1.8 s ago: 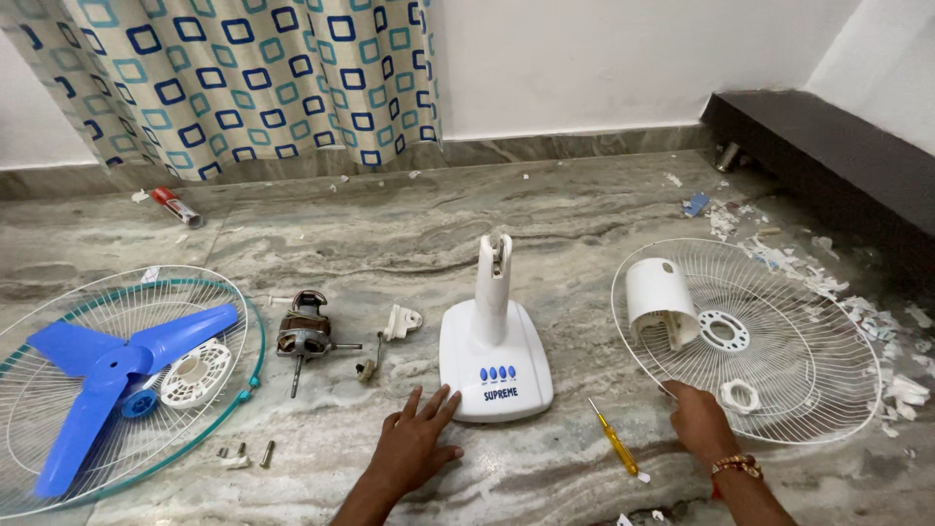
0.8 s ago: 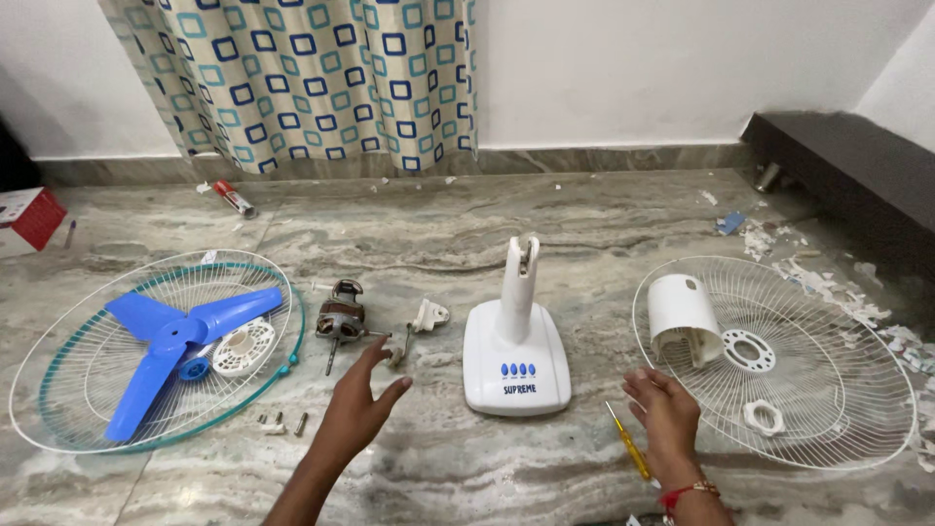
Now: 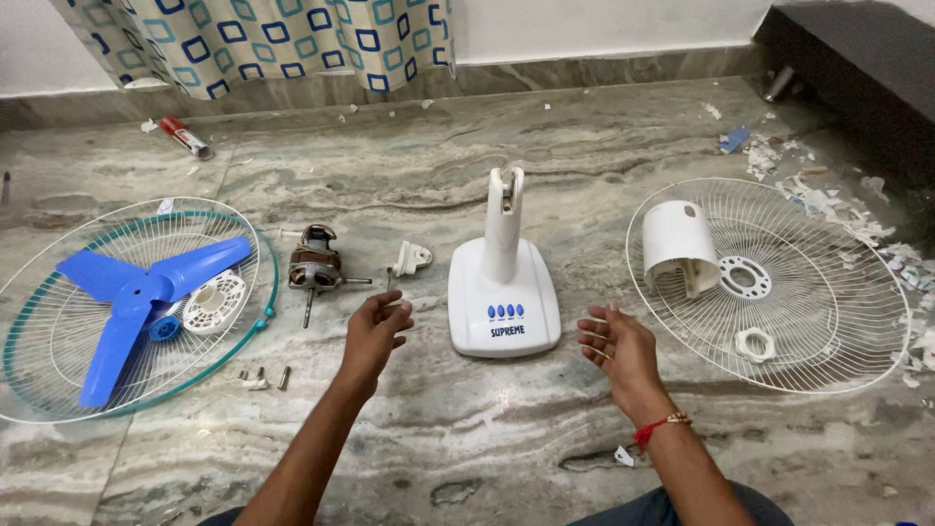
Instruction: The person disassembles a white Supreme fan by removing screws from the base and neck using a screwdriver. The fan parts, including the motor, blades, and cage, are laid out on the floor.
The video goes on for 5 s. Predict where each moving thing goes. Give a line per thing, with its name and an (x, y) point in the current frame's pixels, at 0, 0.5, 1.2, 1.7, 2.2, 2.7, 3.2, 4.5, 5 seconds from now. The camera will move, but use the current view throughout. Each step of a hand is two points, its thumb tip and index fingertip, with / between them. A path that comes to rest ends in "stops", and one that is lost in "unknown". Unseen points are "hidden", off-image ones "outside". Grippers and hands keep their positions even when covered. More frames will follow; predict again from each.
white fan base with neck and black underside: (503, 286) (503, 286) (503, 281) (509, 280) (518, 273) (515, 247) (515, 231) (523, 277) (517, 282)
left hand: (406, 305)/(398, 295) (468, 336)/(430, 291) (477, 359)/(446, 299) (461, 345)/(461, 297) (468, 312)/(457, 277) (456, 294)/(452, 263) (455, 292)/(434, 250) (488, 333)/(458, 261) (427, 278)/(415, 250)
right hand: (614, 307)/(592, 313) (575, 310)/(582, 303) (535, 338)/(541, 305) (573, 327)/(572, 288) (576, 301)/(584, 276) (555, 298)/(584, 251) (547, 291)/(576, 253) (552, 327)/(578, 287) (565, 316)/(592, 278)

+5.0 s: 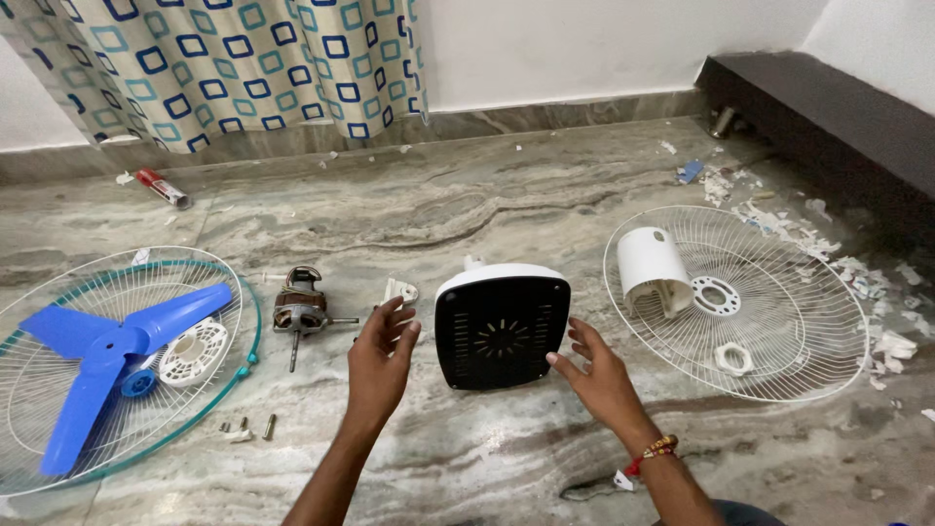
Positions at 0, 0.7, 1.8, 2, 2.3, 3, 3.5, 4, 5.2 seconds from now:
white fan base with neck and black underside: (501, 324) (491, 328) (494, 327) (494, 327) (494, 327) (499, 332) (485, 356) (483, 362) (496, 333)
yellow screwdriver: hidden hidden (608, 407) (608, 407) (602, 409) (565, 327) (553, 324) (540, 315) (544, 318)
left hand: (413, 326)/(401, 299) (365, 314)/(379, 343) (389, 323)/(411, 337) (407, 325)/(411, 319) (411, 331)/(416, 315) (449, 351)/(431, 319) (449, 344)/(442, 321) (471, 352)/(468, 325) (463, 357)/(431, 306)
right hand: (550, 356)/(573, 317) (526, 354)/(541, 328) (601, 382)/(631, 391) (598, 404)/(629, 400) (602, 415)/(613, 398) (563, 339)/(571, 322) (554, 334)/(562, 318) (544, 333)/(546, 327) (546, 331)/(545, 320)

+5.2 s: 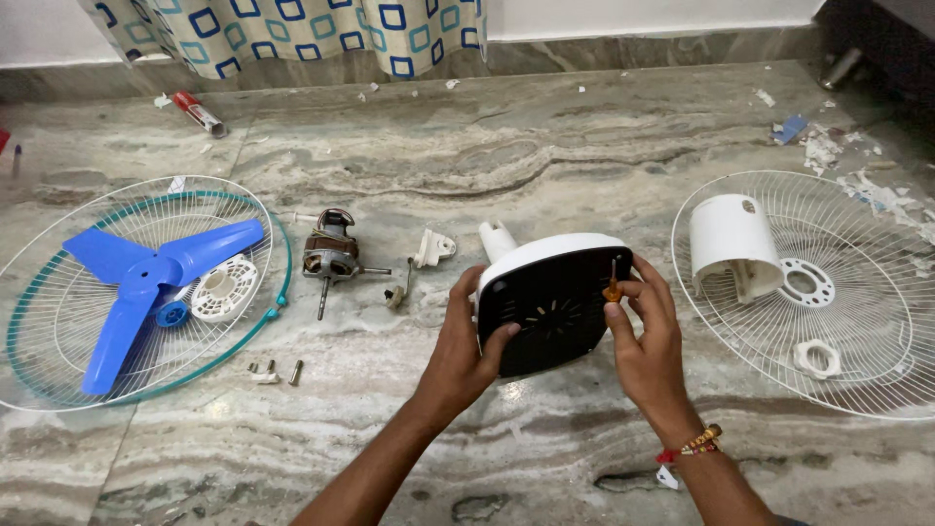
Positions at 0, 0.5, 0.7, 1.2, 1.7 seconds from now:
white fan base with neck and black underside: (551, 301) (543, 294) (524, 284) (518, 261) (547, 257)
yellow screwdriver: (612, 289) (597, 307) (548, 280) (517, 260) (512, 266)
left hand: (511, 325)/(480, 264) (486, 296)/(465, 234) (468, 284)/(442, 223) (456, 266)/(417, 211) (482, 266)/(444, 209)
right hand: (610, 304)/(609, 291) (600, 314)/(604, 297) (551, 300)/(571, 272) (512, 271)/(518, 246) (510, 283)/(519, 254)

